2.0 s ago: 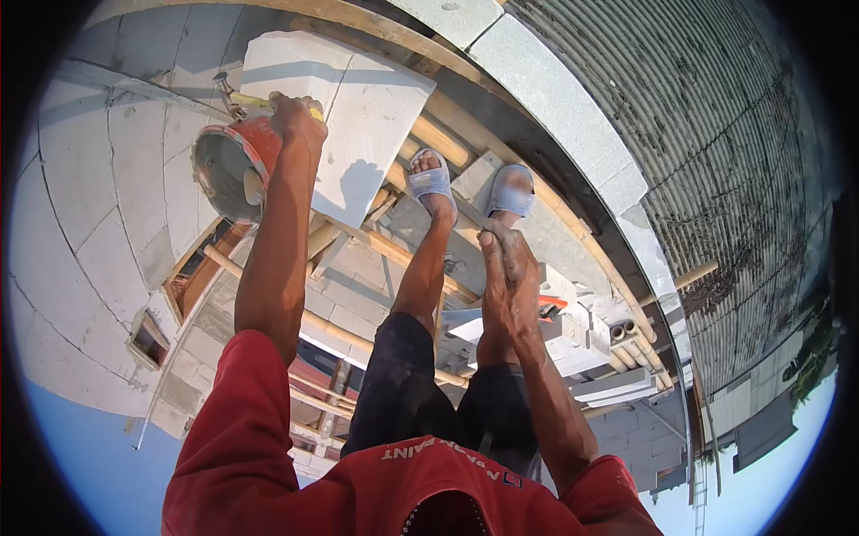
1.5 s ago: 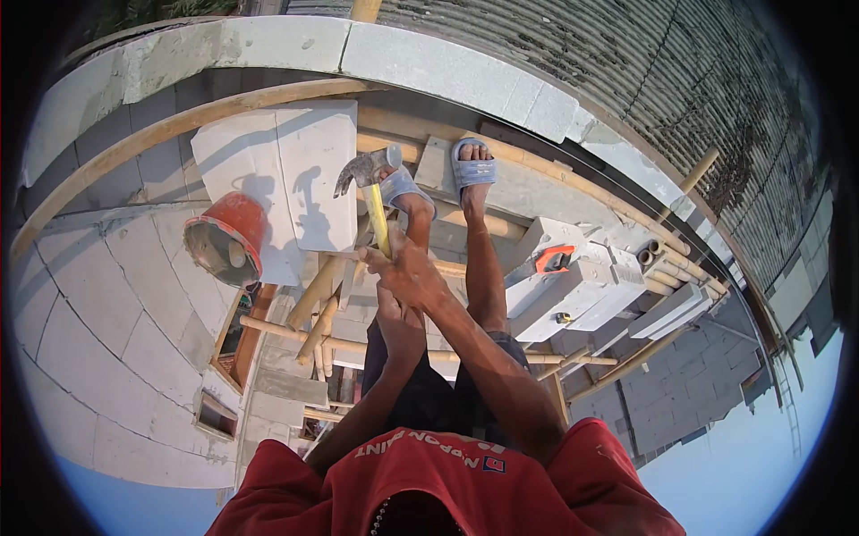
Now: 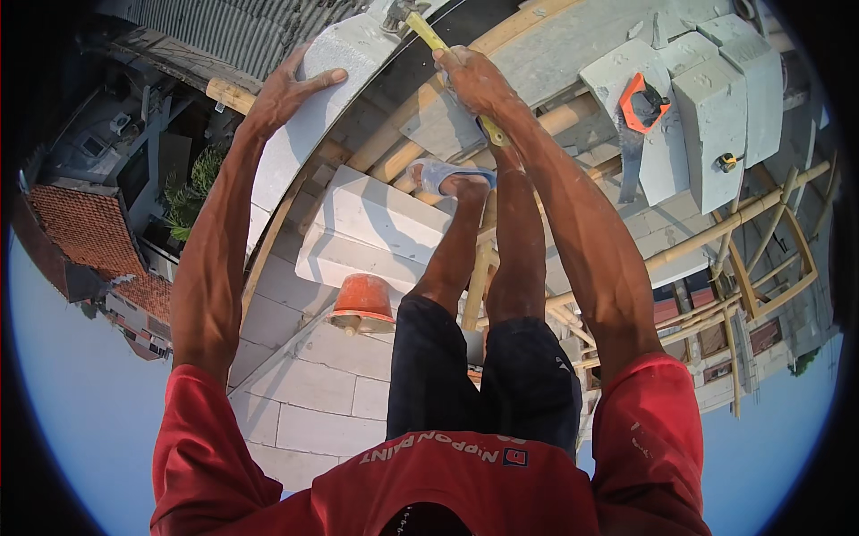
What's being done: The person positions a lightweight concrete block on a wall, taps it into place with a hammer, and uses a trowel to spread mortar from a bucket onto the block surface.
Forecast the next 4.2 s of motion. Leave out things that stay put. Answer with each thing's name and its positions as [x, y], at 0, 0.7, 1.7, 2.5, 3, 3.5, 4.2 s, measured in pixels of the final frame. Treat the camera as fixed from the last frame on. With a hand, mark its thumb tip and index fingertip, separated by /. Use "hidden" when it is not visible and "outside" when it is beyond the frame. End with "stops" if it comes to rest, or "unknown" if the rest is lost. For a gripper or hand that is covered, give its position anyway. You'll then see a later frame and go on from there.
claw hammer with yellow handle: [438, 48] [511, 173] [271, 151] [239, 146] [243, 133] [256, 120] [235, 124]
left hand: [346, 78]/[318, 44] [312, 197]/[320, 192] [309, 110]/[316, 129] [342, 176]/[348, 146] [301, 159]/[305, 130] [299, 161]/[299, 134] [302, 161]/[305, 138]
right hand: [436, 50]/[442, 66] [533, 186]/[550, 178] [286, 147]/[286, 127] [256, 155]/[253, 116] [258, 141]/[269, 110] [281, 125]/[268, 108] [258, 116]/[249, 115]

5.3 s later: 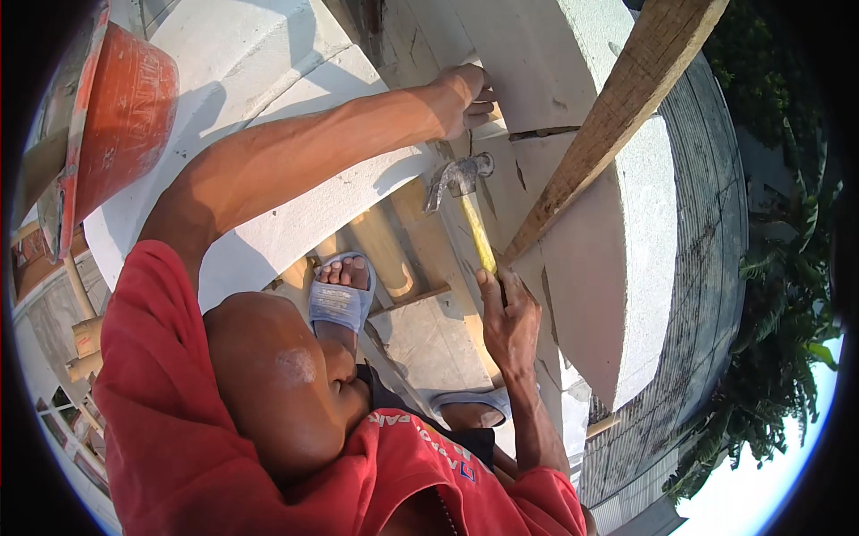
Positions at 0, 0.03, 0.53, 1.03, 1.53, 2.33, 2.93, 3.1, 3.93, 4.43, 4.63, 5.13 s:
claw hammer with yellow handle: [478, 233] [491, 230] [508, 338] [676, 332] [589, 510] [583, 411] [543, 438] [573, 473] [627, 408] [678, 517] [660, 518] [622, 516]
left hand: [488, 76]/[501, 87] [490, 72]/[504, 83] [460, 55]/[463, 60] [507, 58]/[512, 70] [590, 363]/[669, 376] [577, 338]/[656, 343] [659, 331]/[667, 284] [636, 332]/[646, 271] [622, 345]/[631, 279] [633, 336]/[635, 262] [640, 344]/[650, 283] [640, 346]/[646, 291]
right hand: [495, 271]/[498, 277] [496, 270]/[499, 278] [517, 393]/[521, 392] [660, 381]/[655, 379] [592, 523]/[561, 524] [569, 419]/[547, 429] [566, 460]/[544, 466] [594, 493]/[572, 494] [611, 438]/[600, 444] [716, 507]/[705, 491] [698, 514]/[697, 498] [675, 506]/[670, 493]

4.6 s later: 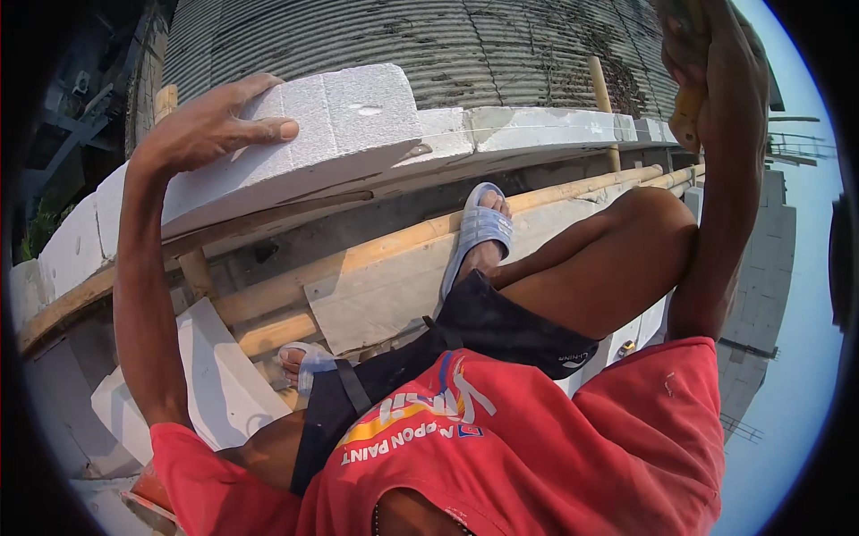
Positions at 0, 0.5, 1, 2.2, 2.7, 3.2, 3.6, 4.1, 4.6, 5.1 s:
claw hammer with yellow handle: [690, 60] [676, 122] [657, 106] [459, 86] [483, 38] [446, 246] [384, 285] [340, 266] [335, 255] [483, 201]
right hand: outside [681, 22]/[657, 24] [618, 5]/outside [500, 116]/[531, 124] [514, 53]/[544, 82] [492, 233]/[493, 207] [433, 271]/[435, 251] [385, 256]/[382, 233] [381, 244]/[377, 221] [516, 219]/[519, 165]

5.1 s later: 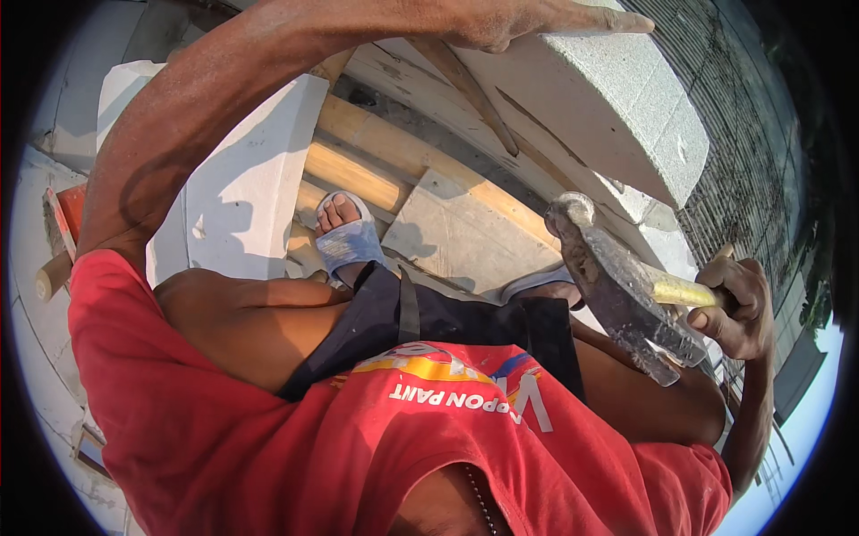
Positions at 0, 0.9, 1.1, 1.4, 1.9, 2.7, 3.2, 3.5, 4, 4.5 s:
claw hammer with yellow handle: [671, 291] [730, 188] [801, 207] [808, 218] [746, 253] [547, 322] [432, 202] [366, 106] [266, 139] [172, 232]
left hand: [507, 99]/outside [482, 99]/outside [474, 88]/outside [572, 56]/outside [521, 46]/outside [456, 504]/[367, 445] [438, 476]/[405, 445] [420, 472]/[389, 443] [432, 466]/[409, 445] [423, 456]/[402, 438]
right hand: [688, 332]/[704, 297] [744, 238]/[739, 257] [796, 241]/[770, 255] [820, 242]/[793, 260] [757, 285]/[715, 312] [601, 373]/[604, 352] [469, 238]/[498, 232] [400, 146]/[446, 141] [273, 183]/[300, 166] [42, 231]/[103, 212]

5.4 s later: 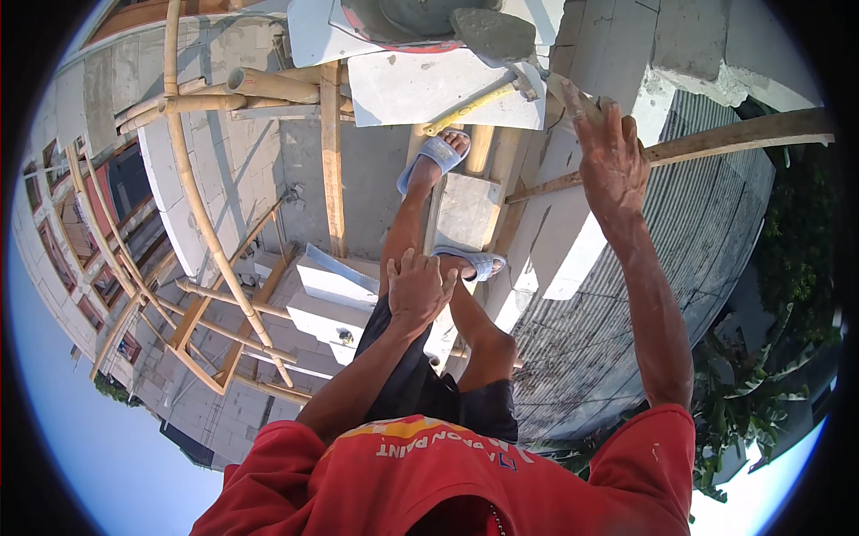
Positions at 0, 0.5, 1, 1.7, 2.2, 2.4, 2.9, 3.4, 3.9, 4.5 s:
mortar trowel with wooden handle: [530, 63] [524, 64] [493, 240] [504, 265] [515, 237] [517, 233] [514, 215] [552, 173] [560, 167] [566, 164]
left hand: [453, 273]/[431, 262] [451, 271]/[430, 260] [437, 276]/[416, 263] [426, 287]/[411, 269] [427, 286]/[410, 271] [423, 287]/[408, 270] [429, 284]/[412, 267] [432, 278]/[415, 262] [429, 275]/[414, 259] [426, 272]/[411, 258]
right hand: [599, 145]/[570, 92] [547, 108]/[537, 99] [494, 276]/[484, 267] [481, 278]/[498, 282] [485, 253]/[503, 256] [489, 248]/[505, 250] [488, 240]/[505, 235] [518, 187]/[524, 188] [528, 182]/[537, 185] [532, 176]/[553, 178]

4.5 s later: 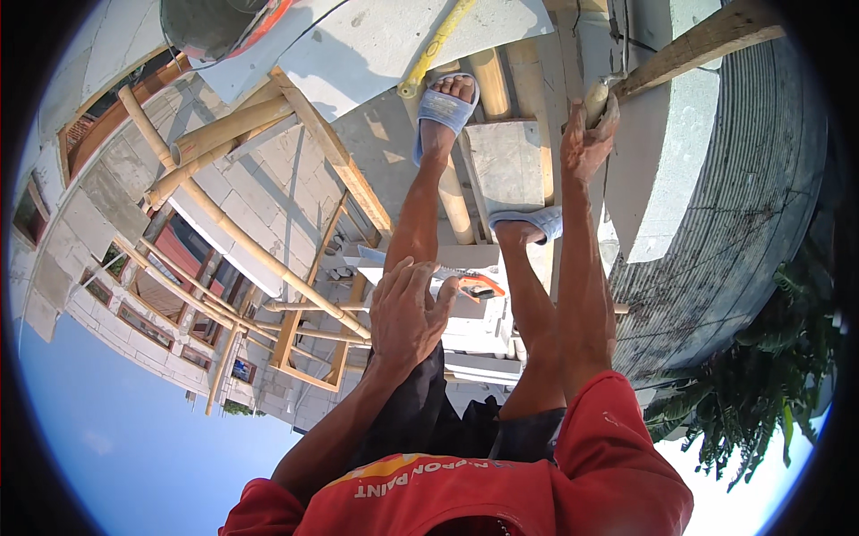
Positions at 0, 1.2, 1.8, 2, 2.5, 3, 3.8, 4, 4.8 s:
mortar trowel with wooden handle: [613, 70] [606, 104] [580, 99] [579, 101] [577, 103] [598, 98] [563, 158] [604, 218] [710, 155]
left hand: [453, 283]/[433, 268] [454, 280]/[432, 265] [453, 279]/[431, 263] [451, 278]/[431, 262] [453, 279]/[433, 262] [453, 277]/[432, 261] [440, 268]/[421, 252] [429, 262]/[413, 248] [424, 257]/[406, 239]
right hand: [575, 100]/[605, 95] [536, 123]/[564, 129] [535, 111]/[558, 118] [525, 112]/[549, 121] [526, 119]/[559, 125] [547, 118]/[561, 121] [514, 206]/[518, 199] [560, 277]/[555, 260] [722, 176]/[695, 174]

